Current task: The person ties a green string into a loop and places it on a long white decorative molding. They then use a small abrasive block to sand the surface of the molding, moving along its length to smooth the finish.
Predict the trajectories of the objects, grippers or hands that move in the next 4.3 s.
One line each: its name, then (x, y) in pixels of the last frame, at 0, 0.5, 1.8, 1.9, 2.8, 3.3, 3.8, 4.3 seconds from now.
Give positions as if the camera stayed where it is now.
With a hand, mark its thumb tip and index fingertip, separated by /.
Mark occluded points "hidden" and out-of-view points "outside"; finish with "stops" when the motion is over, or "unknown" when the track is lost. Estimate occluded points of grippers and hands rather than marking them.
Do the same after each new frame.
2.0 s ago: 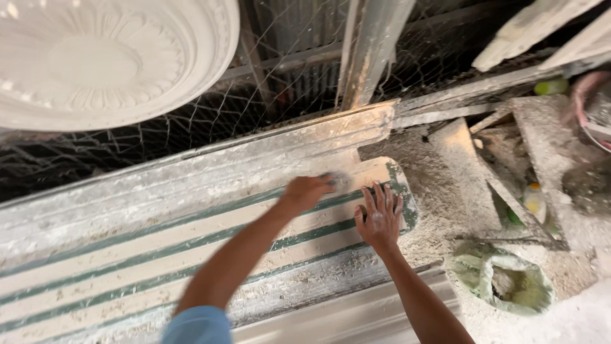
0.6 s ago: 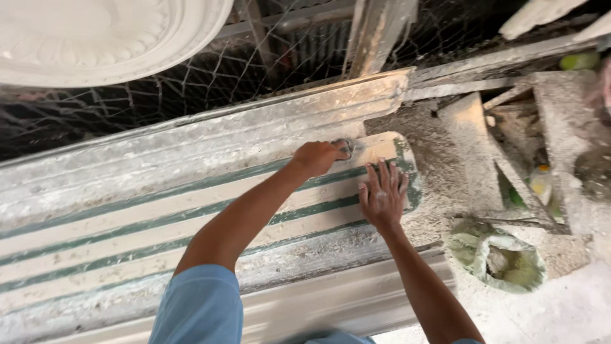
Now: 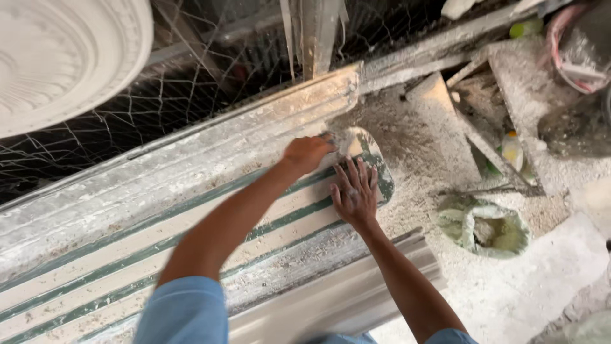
small metal scraper with dark handle: (331, 141) (340, 140) (320, 146) (349, 132) outside outside outside outside
left hand: (325, 148)/(342, 146) (323, 152)/(338, 150) (314, 163)/(330, 157) (347, 148)/(351, 146) outside outside outside outside
right hand: (333, 184)/(339, 163) (334, 185)/(338, 164) (333, 188)/(338, 169) (336, 188)/(340, 169) (294, 217)/(297, 213) outside outside outside

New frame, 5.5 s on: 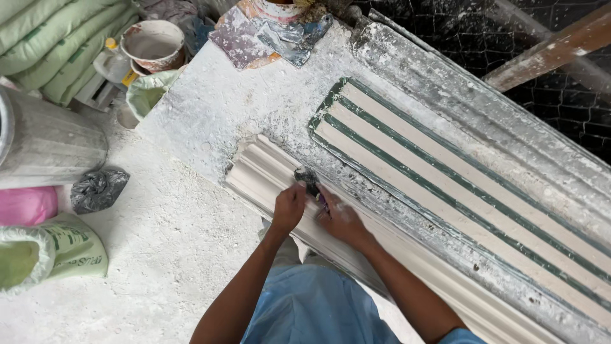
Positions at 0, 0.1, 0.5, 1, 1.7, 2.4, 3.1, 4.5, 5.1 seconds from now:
small metal scraper with dark handle: (308, 183) (313, 182) (318, 179) (302, 171) (295, 168) (380, 226) (415, 248) (407, 233) (396, 238)
left hand: (301, 183)/(302, 185) (299, 182)/(295, 172) (308, 179)/(307, 171) (307, 180)/(308, 175) (285, 164)/(299, 163) (373, 218)/(378, 216) (409, 241)/(414, 238) (402, 240)/(404, 233) (386, 231)/(395, 231)
right hand: (318, 209)/(321, 179) (318, 201)/(322, 178) (321, 187)/(315, 168) (305, 190)/(315, 168) (390, 266)/(418, 270) (375, 264)/(412, 268) (356, 265)/(389, 264) (451, 292)/(477, 286) (465, 294)/(477, 286)

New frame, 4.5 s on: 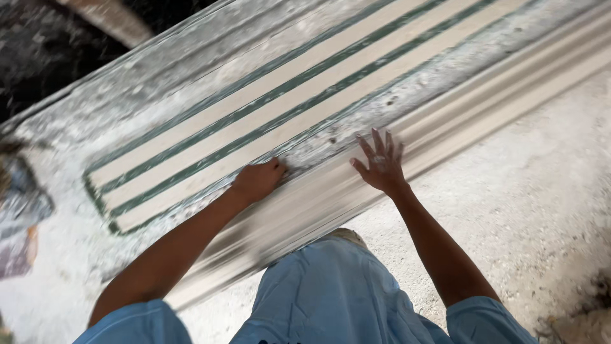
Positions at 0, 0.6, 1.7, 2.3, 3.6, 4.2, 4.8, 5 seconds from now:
small metal scraper with dark handle: (280, 169) (284, 178) (280, 180) (348, 140) (426, 94) (439, 89) (502, 55) (529, 41)
left hand: (282, 178)/(281, 170) (273, 185)/(277, 176) (267, 189)/(276, 172) (336, 144)/(347, 131) (415, 101)/(418, 93) (431, 96)/(441, 81) (494, 63)/(494, 53) (521, 47)/(520, 39)
right hand: (349, 159)/(359, 130) (354, 151)/(356, 133) (359, 151)/(380, 127) (449, 139)/(460, 120) (465, 110)/(475, 92) (560, 51)/(575, 30) (550, 66)/(563, 44) (544, 71)/(560, 50)

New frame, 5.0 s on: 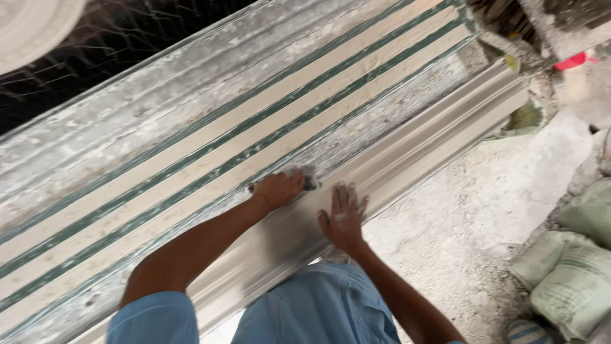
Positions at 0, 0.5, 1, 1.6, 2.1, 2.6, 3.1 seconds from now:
small metal scraper with dark handle: (303, 182) (353, 150) (407, 118) (426, 108) (449, 89) (460, 82) (461, 77)
left hand: (293, 189)/(296, 179) (344, 157)/(348, 145) (403, 118)/(400, 116) (420, 106)/(416, 100) (437, 92)/(434, 82) (456, 81)/(451, 82) (470, 76)/(459, 95)
right hand: (320, 210)/(336, 188) (424, 138)/(435, 117) (423, 142)/(433, 121) (484, 112)/(502, 92) (477, 109)/(479, 93) (475, 108)/(475, 95) (486, 106)/(497, 83)

